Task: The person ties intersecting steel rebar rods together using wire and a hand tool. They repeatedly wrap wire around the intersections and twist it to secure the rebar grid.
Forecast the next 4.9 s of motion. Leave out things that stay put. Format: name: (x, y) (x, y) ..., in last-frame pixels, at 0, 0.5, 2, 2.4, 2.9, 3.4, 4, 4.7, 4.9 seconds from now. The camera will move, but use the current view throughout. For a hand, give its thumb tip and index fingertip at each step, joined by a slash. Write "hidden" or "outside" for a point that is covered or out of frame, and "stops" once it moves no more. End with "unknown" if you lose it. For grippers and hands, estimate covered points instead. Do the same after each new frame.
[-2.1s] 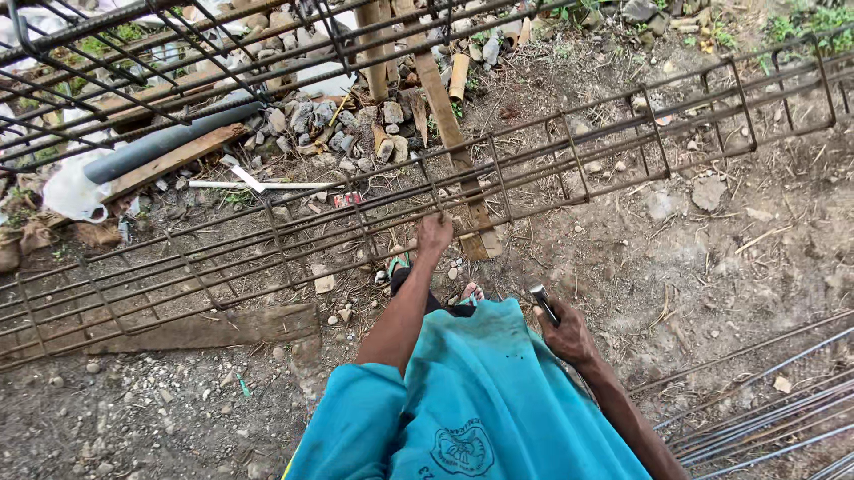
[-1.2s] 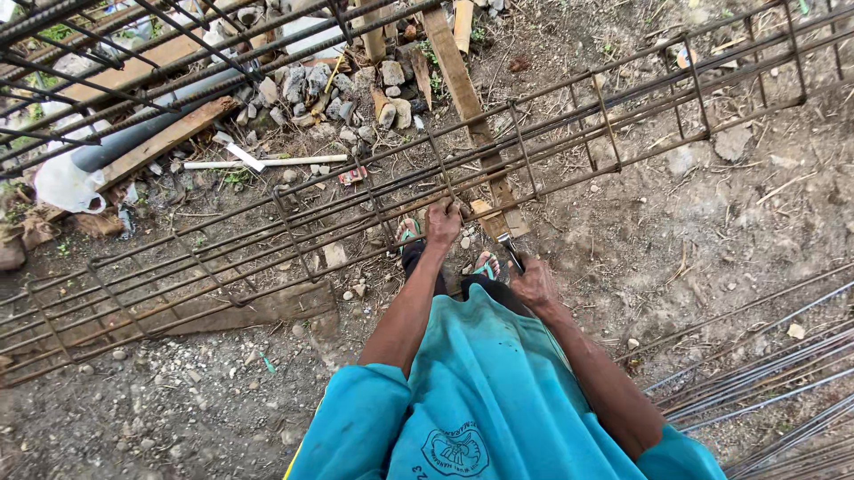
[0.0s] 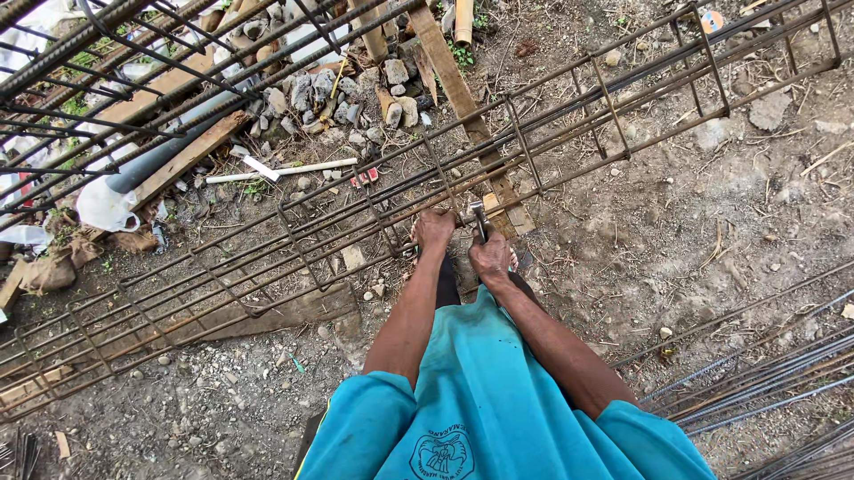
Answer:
right hand: (477, 232)/(480, 230) (479, 232)/(485, 231) (457, 225)/(460, 229) (457, 228)/(462, 237) (458, 224)/(462, 226) (468, 228)/(467, 228) (464, 219)/(476, 219) (464, 244)/(475, 231) (473, 234)/(480, 232)

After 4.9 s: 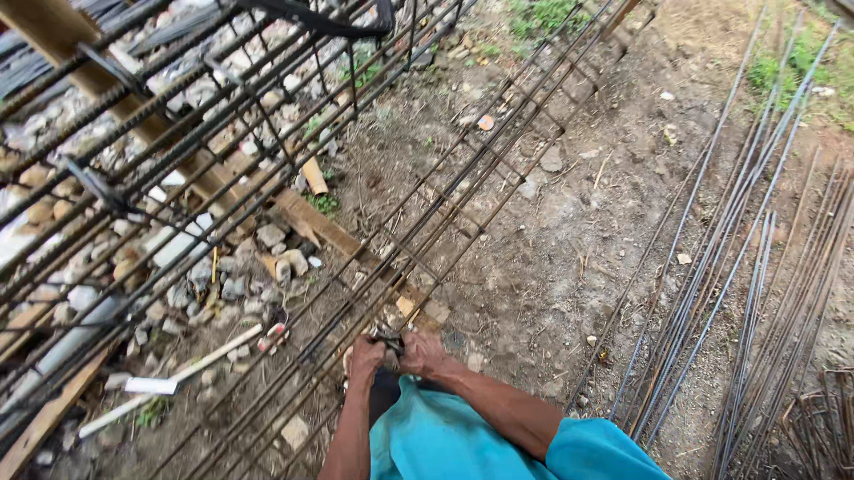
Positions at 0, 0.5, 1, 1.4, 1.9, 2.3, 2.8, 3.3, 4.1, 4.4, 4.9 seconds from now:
red-handled tying pincers: (395, 345) (424, 348) (408, 396) (420, 357) (406, 389) (464, 382) (437, 393) (415, 374) (438, 389) (431, 376) (431, 389)
short piece of tie wire: (383, 340) (390, 334) (392, 340) (391, 340) (394, 342) (397, 345) stops
left hand: (383, 342)/(385, 348) (390, 342)/(392, 352) (391, 345)/(393, 353) (390, 344)/(392, 352) (386, 342)/(389, 353) (400, 362)/(394, 356) (402, 372)/(403, 361) (427, 364)/(411, 367) (425, 347)/(434, 345) (436, 344)/(440, 363) (436, 358)/(436, 368)
right hand: (404, 346)/(408, 341) (407, 348)/(407, 347) (393, 371)/(396, 378) (406, 348)/(412, 349) (407, 391)/(396, 372) (448, 386)/(447, 378) (430, 395)/(414, 382) (422, 388)/(425, 377) (445, 412)/(448, 413) (442, 415)/(452, 395) (432, 425)/(444, 430)

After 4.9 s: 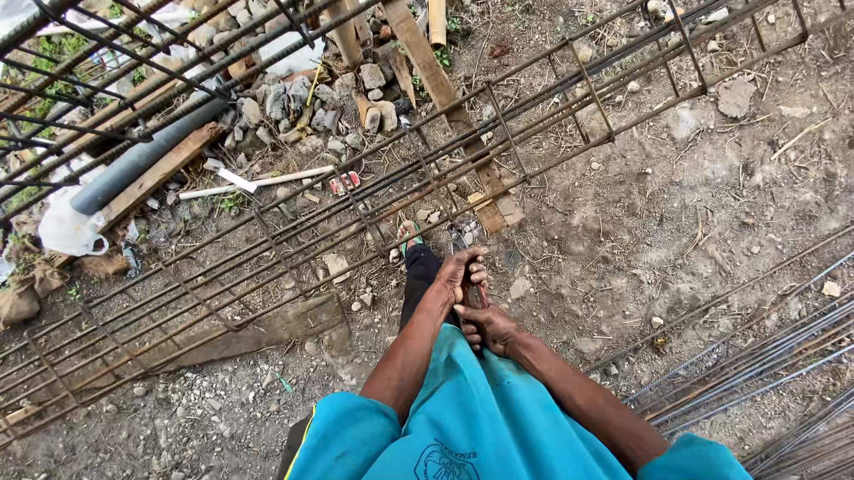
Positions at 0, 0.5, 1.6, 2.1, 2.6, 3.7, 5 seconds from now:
red-handled tying pincers: (468, 277) (524, 265) (553, 257) (461, 211) (452, 202) (450, 138) (433, 141)
short piece of tie wire: hidden hidden (473, 238) (413, 180) (368, 158) (410, 120) (402, 117)
left hand: (487, 250)/(483, 260) (512, 227)/(514, 215) (423, 215)/(440, 202) (401, 173)/(407, 170) (357, 148)/(384, 161) (405, 126)/(411, 131) (396, 108)/(399, 111)
right hand: (456, 310)/(465, 320) (501, 301)/(512, 307) (528, 253)/(524, 253) (434, 211)/(438, 206) (432, 201)/(439, 197) (432, 137)/(442, 130) (408, 127)/(418, 136)

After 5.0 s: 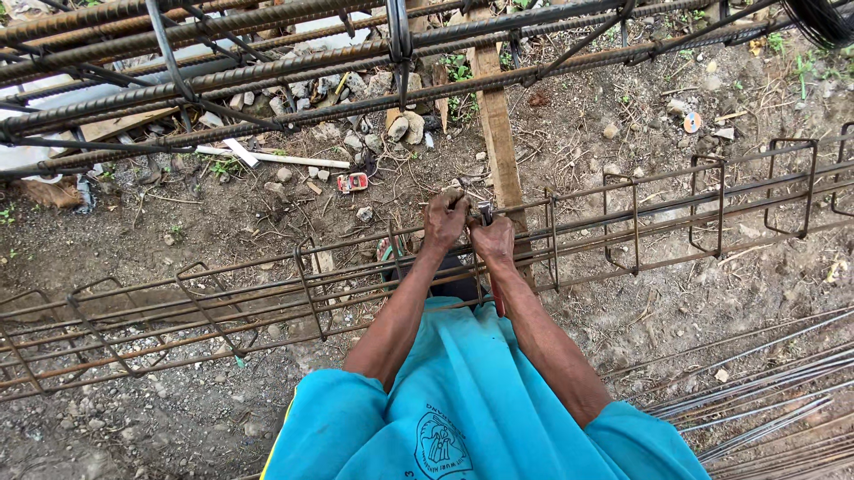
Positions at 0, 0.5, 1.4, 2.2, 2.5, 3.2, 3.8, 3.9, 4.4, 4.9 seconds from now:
red-handled tying pincers: (491, 240) (497, 243) (504, 236) (507, 242) (507, 242) (506, 248) (521, 189) (540, 192) (509, 236) (529, 240)
left hand: (465, 197)/(467, 200) (460, 229)/(467, 223) (463, 225)/(456, 223) (470, 212)/(464, 189) (464, 204)/(447, 185) (466, 226)/(458, 203) (465, 217)/(454, 204) (463, 218)/(455, 204) (469, 217)/(468, 212) (462, 207)/(467, 215)
right hand: (472, 220)/(476, 227) (476, 219)/(475, 228) (472, 220)/(479, 223) (476, 220)/(481, 225) (474, 219)/(481, 226) (474, 214)/(475, 212) (480, 190)/(485, 186) (491, 205)/(503, 200) (480, 186)/(481, 204) (547, 261)/(530, 233)

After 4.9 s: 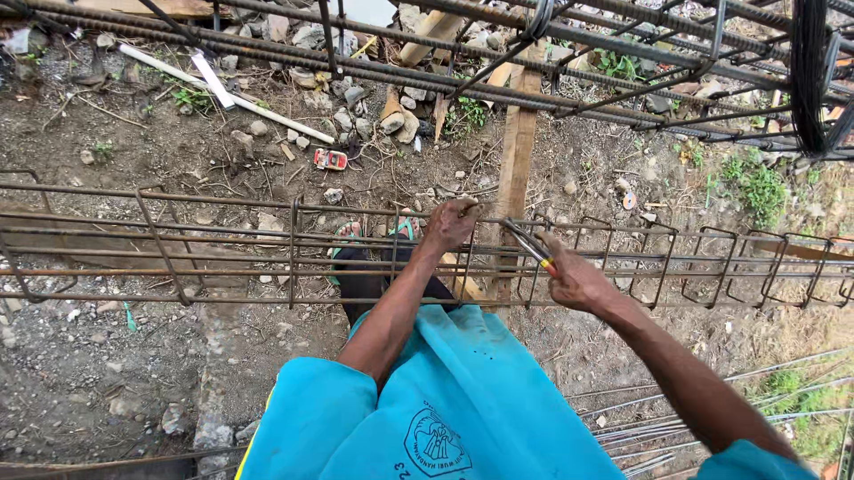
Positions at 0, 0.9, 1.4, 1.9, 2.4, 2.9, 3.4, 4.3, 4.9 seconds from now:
red-handled tying pincers: (539, 255) (540, 216) (532, 250) (544, 226) (546, 220) (546, 232) (528, 277) (484, 306) (498, 315)
short piece of tie wire: (488, 220) (475, 219) (467, 219) (469, 218) (468, 219) (470, 223) (475, 224) hidden hidden
left hand: (480, 209)/(479, 218) (478, 206)/(477, 205) (520, 240)/(529, 229) (533, 235)/(540, 210) (546, 234)/(545, 200) (567, 242)/(556, 230) (554, 287)/(573, 281) (289, 255)/(284, 256) (241, 274)/(235, 271)
right hand: (553, 277)/(539, 248) (548, 227)/(546, 224) (526, 251)/(546, 263) (560, 237)/(570, 249) (569, 231)/(567, 205) (562, 248)/(576, 233) (544, 307)/(551, 314) (474, 325)/(471, 310) (485, 343)/(484, 319)

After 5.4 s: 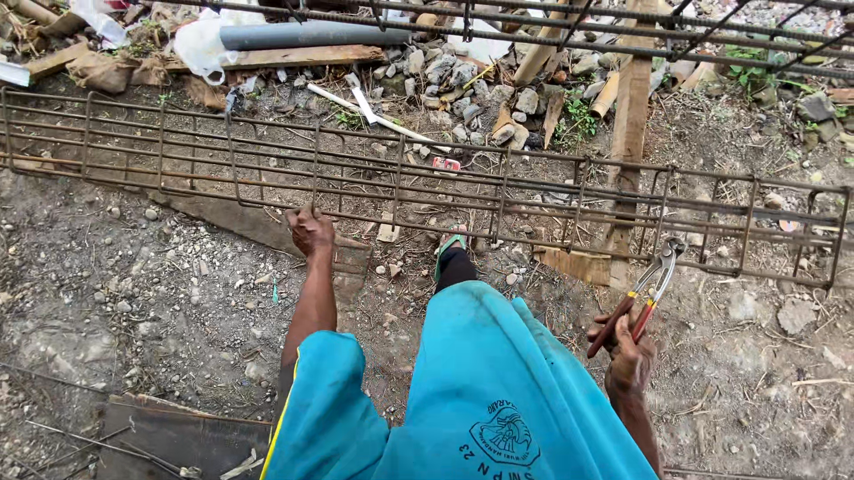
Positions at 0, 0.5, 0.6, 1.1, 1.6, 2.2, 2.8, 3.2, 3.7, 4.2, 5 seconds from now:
red-handled tying pincers: (640, 296) (647, 311) (640, 307) (651, 332) (655, 345) (650, 342) (649, 352) (687, 356) (672, 284) outside outside
left hand: (296, 213)/(297, 216) (351, 207)/(350, 212) (390, 213)/(381, 208) (399, 204)/(395, 206) (498, 218)/(498, 218) (485, 219)/(479, 221) (487, 222)/(478, 209) (487, 222)/(483, 210) (467, 241)/(464, 222) (435, 237)/(437, 233) (452, 248)/(451, 250)
right hand: (620, 320)/(610, 314) (625, 334)/(616, 328) (624, 332)/(623, 320) (632, 353)/(636, 334) (636, 365)/(638, 348) (630, 361)/(629, 345) (629, 374)/(623, 362) (645, 376)/(633, 363) (674, 263)/(646, 278) outside outside

